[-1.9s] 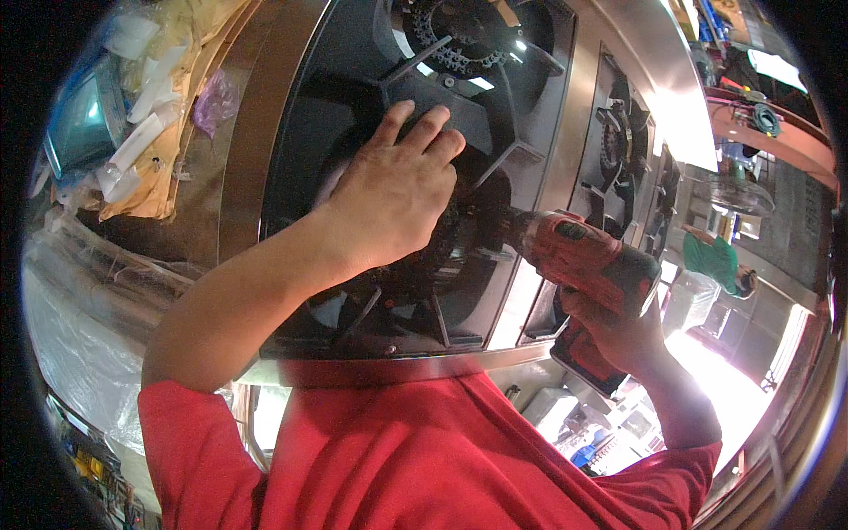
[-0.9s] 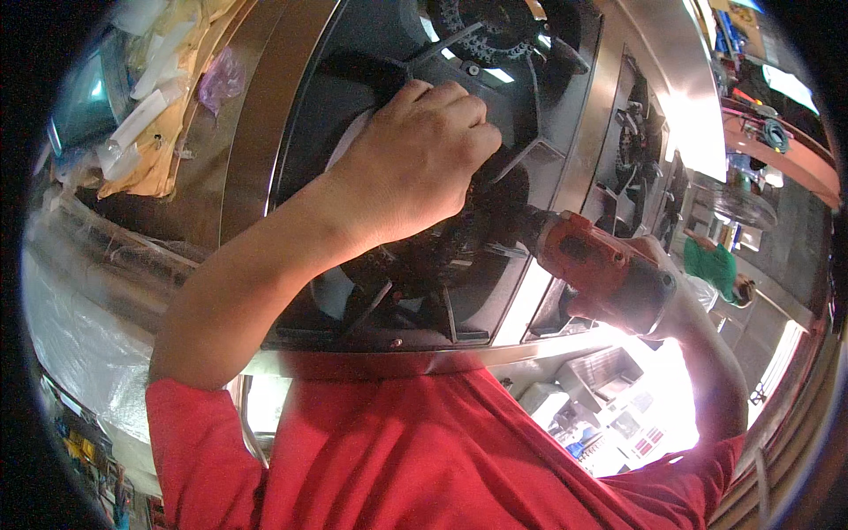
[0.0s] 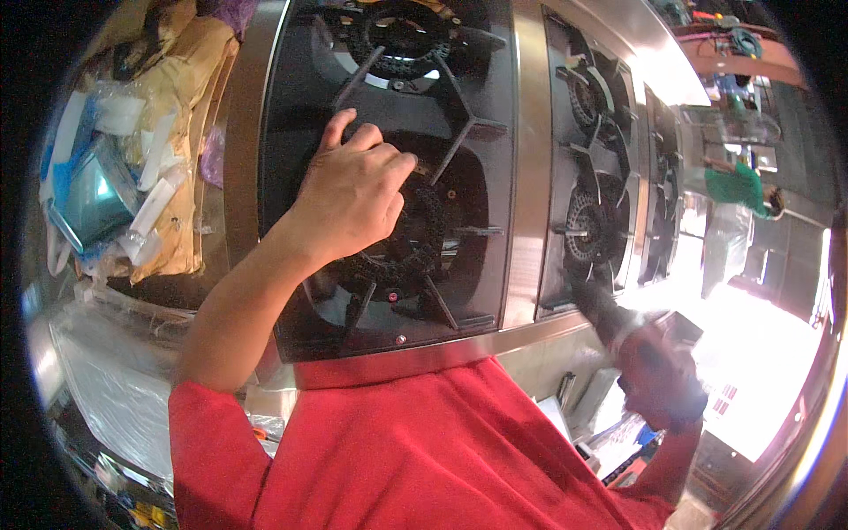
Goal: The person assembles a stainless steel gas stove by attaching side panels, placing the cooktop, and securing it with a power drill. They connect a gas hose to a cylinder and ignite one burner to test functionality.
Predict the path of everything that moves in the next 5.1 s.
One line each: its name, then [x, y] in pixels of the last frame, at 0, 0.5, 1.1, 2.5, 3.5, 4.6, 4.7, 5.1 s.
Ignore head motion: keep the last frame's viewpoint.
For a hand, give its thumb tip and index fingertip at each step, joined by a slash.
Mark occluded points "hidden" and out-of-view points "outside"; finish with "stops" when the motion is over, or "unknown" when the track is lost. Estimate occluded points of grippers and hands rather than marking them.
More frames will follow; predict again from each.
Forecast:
red and black cordless drill: [639, 351] [509, 418] [460, 332] hidden hidden hidden hidden hidden
black stove control knob: hidden hidden [393, 334] [368, 338] [381, 357] [373, 342] stops
left hand: [389, 184]/[406, 161] [381, 202]/[397, 191] [447, 355]/[460, 328] [331, 282]/[311, 271] [319, 299]/[308, 289] [304, 294]/[305, 288] stops
right hand: [626, 412]/[627, 367] [499, 438]/[507, 422] [447, 348]/[454, 330] [612, 308]/[611, 292] [604, 284]/[611, 264] stops

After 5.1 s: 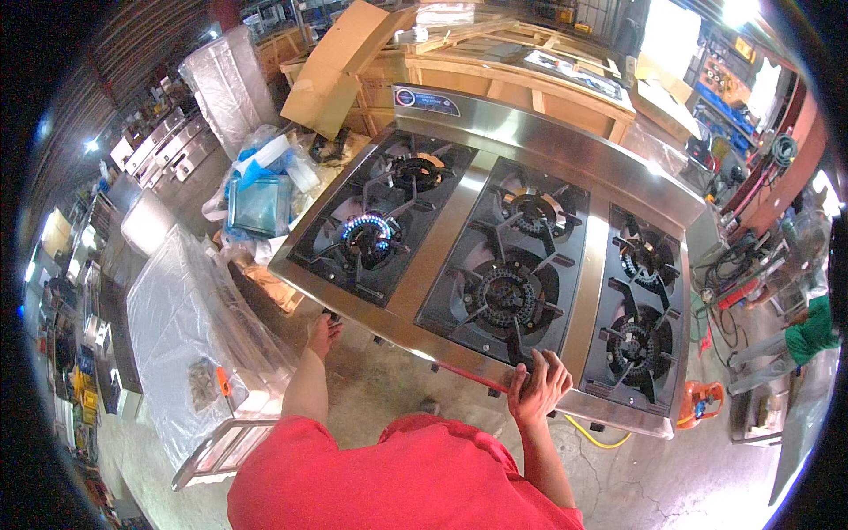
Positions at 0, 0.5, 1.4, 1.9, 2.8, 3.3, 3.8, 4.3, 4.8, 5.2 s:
left hand: [328, 312]/[332, 315] [328, 313]/[333, 314] [329, 314]/[336, 314] [329, 314]/[336, 314] [324, 305]/[329, 300] [321, 306]/[330, 303] [380, 271]/[388, 271] [409, 260]/[414, 261] [341, 293]/[344, 293] [339, 307]/[339, 301]
right hand: [523, 367]/[538, 351] [523, 367]/[537, 351] [524, 367]/[538, 352] [524, 367]/[538, 352] [509, 360]/[526, 349] [507, 357]/[523, 347] [500, 349]/[515, 339] [498, 347]/[512, 336] [511, 369]/[523, 354] [511, 373]/[529, 351]

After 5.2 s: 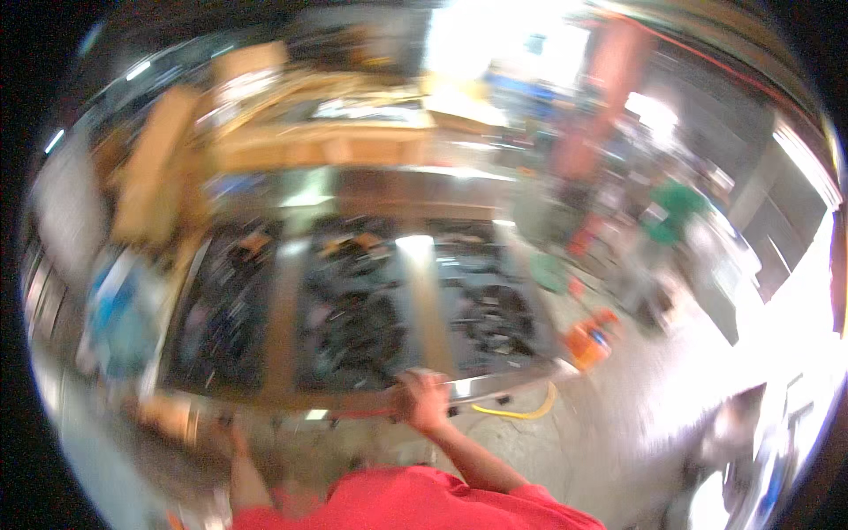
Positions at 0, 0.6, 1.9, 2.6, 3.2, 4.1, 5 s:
left hand: [230, 414]/[227, 409] [215, 388]/[217, 384] [201, 410]/[217, 412] [169, 373]/[182, 372] [188, 366]/[191, 369] [230, 275]/[230, 285] [329, 147]/[336, 152]
right hand: [397, 399]/[400, 374] [397, 392]/[413, 374] [268, 410]/[286, 401] [306, 406]/[341, 411] [330, 428]/[344, 447] [368, 183]/[389, 190] [401, 141]/[408, 135]

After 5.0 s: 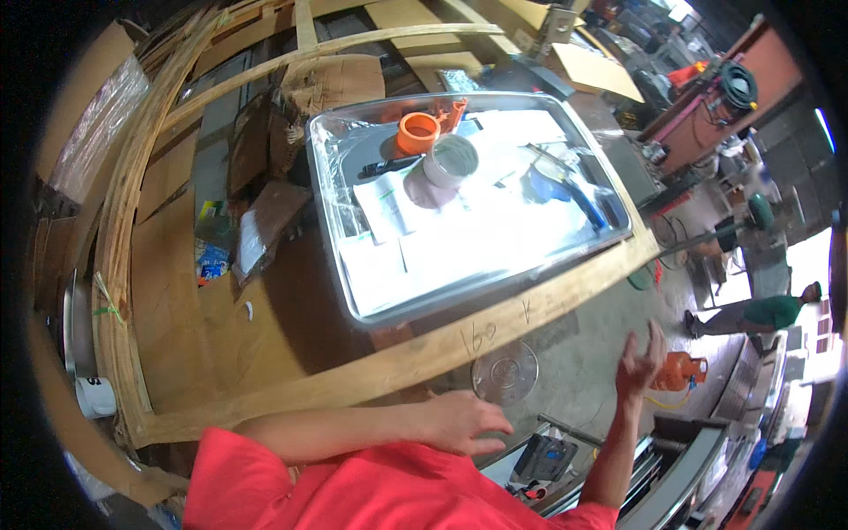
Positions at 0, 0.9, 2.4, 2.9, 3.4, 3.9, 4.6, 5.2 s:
left hand: [496, 449]/[504, 431] [541, 402]/[550, 408] [543, 403]/[551, 411] [513, 391]/[505, 401] [530, 357]/[507, 360] [525, 403]/[512, 400] outside outside
right hand: [635, 340]/[652, 326] [499, 228]/[523, 210] [516, 199]/[528, 189] [535, 160]/[543, 171] [659, 385]/[650, 389] outside outside outside

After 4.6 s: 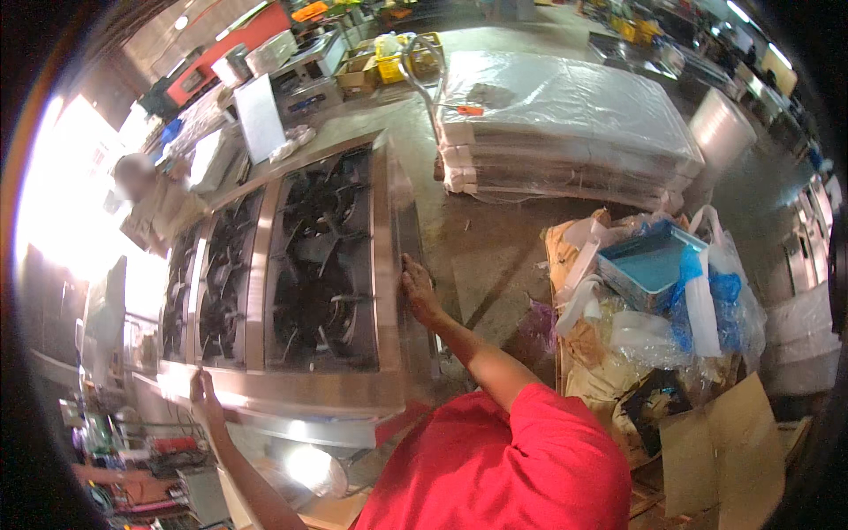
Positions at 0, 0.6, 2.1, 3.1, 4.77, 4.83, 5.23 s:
left hand: [198, 374]/[197, 368] [225, 381]/[216, 378] [205, 374]/[203, 371] [199, 360]/[197, 360] stops
right hand: [406, 274]/[407, 254] [406, 206]/[393, 204] [403, 223]/[396, 200] [389, 311]/[401, 269] [384, 315]/[398, 272] [384, 314]/[398, 271] [383, 309]/[399, 265]

